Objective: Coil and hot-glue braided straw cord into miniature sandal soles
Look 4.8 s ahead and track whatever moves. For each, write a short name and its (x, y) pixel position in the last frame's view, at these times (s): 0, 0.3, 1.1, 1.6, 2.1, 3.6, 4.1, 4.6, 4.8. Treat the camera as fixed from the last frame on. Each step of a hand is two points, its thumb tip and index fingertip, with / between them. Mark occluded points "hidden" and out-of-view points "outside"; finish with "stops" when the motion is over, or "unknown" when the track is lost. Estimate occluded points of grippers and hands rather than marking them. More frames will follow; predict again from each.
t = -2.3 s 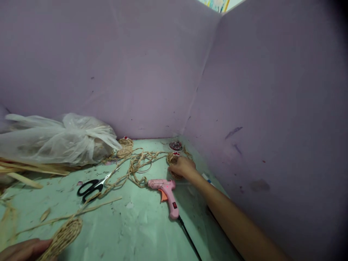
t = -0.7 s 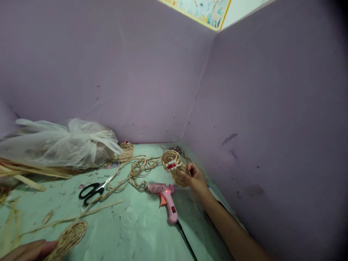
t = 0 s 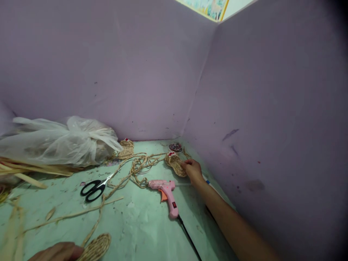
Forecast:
pink hot glue gun: (166, 192) (166, 192) (166, 192) (166, 192) (166, 192) (164, 203) (151, 244) (150, 241) (147, 249)
right hand: (180, 157)/(182, 154) (165, 188)/(165, 181) outside outside/(115, 258) outside/(111, 254) (158, 233)/(158, 216) outside outside outside

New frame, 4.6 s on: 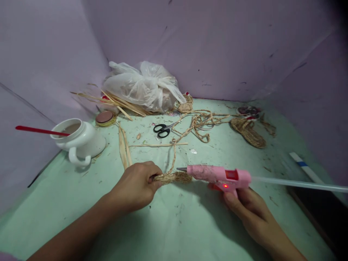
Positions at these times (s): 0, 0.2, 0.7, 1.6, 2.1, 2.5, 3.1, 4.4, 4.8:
pink hot glue gun: (223, 179) (219, 183) (215, 184) (216, 184) (219, 182) (222, 180) (224, 178) hidden (228, 173)
left hand: (159, 182)/(160, 184) (160, 181)/(161, 184) (161, 183)/(164, 185) (161, 182)/(164, 185) (158, 180)/(162, 185) (159, 179)/(162, 183) (158, 176)/(161, 182) stops
right hand: (222, 190)/(215, 194) (219, 195)/(214, 201) (216, 197)/(208, 199) (216, 196)/(209, 197) (221, 195)/(216, 200) (223, 192)/(218, 199) (226, 189)/(223, 197) unknown

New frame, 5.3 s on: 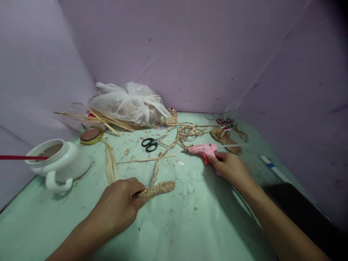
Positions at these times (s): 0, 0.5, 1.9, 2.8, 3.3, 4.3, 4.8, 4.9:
coiled straw sandal sole: (157, 190) (152, 207) (163, 208) (165, 210) (167, 210) (165, 208) stops
braided straw cord: (185, 134) (185, 134) (181, 139) (181, 140) (182, 139) stops
left hand: (142, 197)/(142, 203) (133, 210)/(133, 214) (151, 210)/(156, 207) (154, 214)/(157, 212) (156, 216)/(161, 213) (154, 211)/(157, 211) stops
right hand: (206, 154)/(211, 164) (162, 174)/(148, 175) (173, 195)/(163, 196) (182, 203)/(174, 210) (187, 202)/(180, 204) (187, 212)/(180, 212) (178, 211)/(176, 204) (178, 211)/(176, 204)

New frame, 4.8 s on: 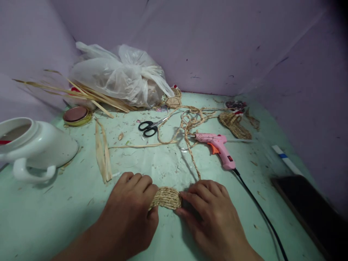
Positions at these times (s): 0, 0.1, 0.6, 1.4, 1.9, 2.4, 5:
left hand: (152, 202)/(155, 203) (152, 202)/(155, 204) (156, 202)/(159, 200) (151, 202)/(155, 198) (152, 202)/(155, 200) (150, 206)/(157, 191) unknown
right hand: (179, 204)/(177, 197) (179, 204)/(177, 197) (180, 207)/(176, 192) (168, 201)/(158, 189) (167, 199)/(159, 191) (166, 201)/(164, 189) (239, 117)/(239, 115)

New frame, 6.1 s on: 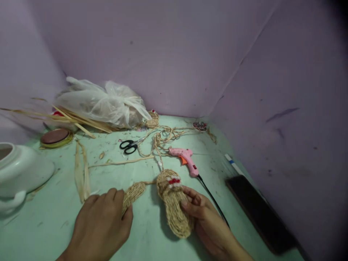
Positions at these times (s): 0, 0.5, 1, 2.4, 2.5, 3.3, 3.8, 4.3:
coiled straw sandal sole: (131, 196) (133, 199) (138, 207) (136, 214) (136, 214) (136, 211) (138, 214) (138, 215)
straw sandal with red and white trim: (175, 202) (169, 205) (170, 209) (174, 214) stops
left hand: (125, 202)/(122, 205) (136, 204)/(122, 214) (135, 207)/(125, 222) (125, 204)/(120, 220) (122, 200)/(119, 213) (134, 225)/(126, 229) (138, 213)/(128, 217) (138, 216)/(131, 220)
right hand: (181, 200)/(175, 188) (183, 220)/(179, 214) (174, 245)/(170, 239) (175, 250)/(173, 246) (175, 250)/(174, 246) (175, 250)/(174, 243) (182, 228)/(188, 220) (181, 200)/(182, 192)

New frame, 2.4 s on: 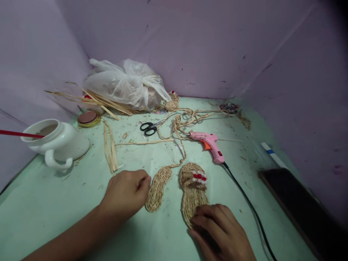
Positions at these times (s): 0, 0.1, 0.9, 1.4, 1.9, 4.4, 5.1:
coiled straw sandal sole: (157, 188) (157, 188) (156, 186) (158, 189) (158, 190) (154, 187) (153, 181)
straw sandal with red and white trim: (194, 194) (194, 194) (193, 192) (193, 192) (193, 193) (233, 128) (233, 128)
left hand: (147, 178)/(143, 191) (144, 174)/(142, 185) (156, 197)/(148, 199) (159, 188)/(149, 189) (159, 190)/(152, 193) unknown
right hand: (195, 226)/(194, 222) (195, 226)/(194, 222) (195, 226)/(194, 220) (203, 209)/(210, 202) (204, 183)/(205, 175) unknown

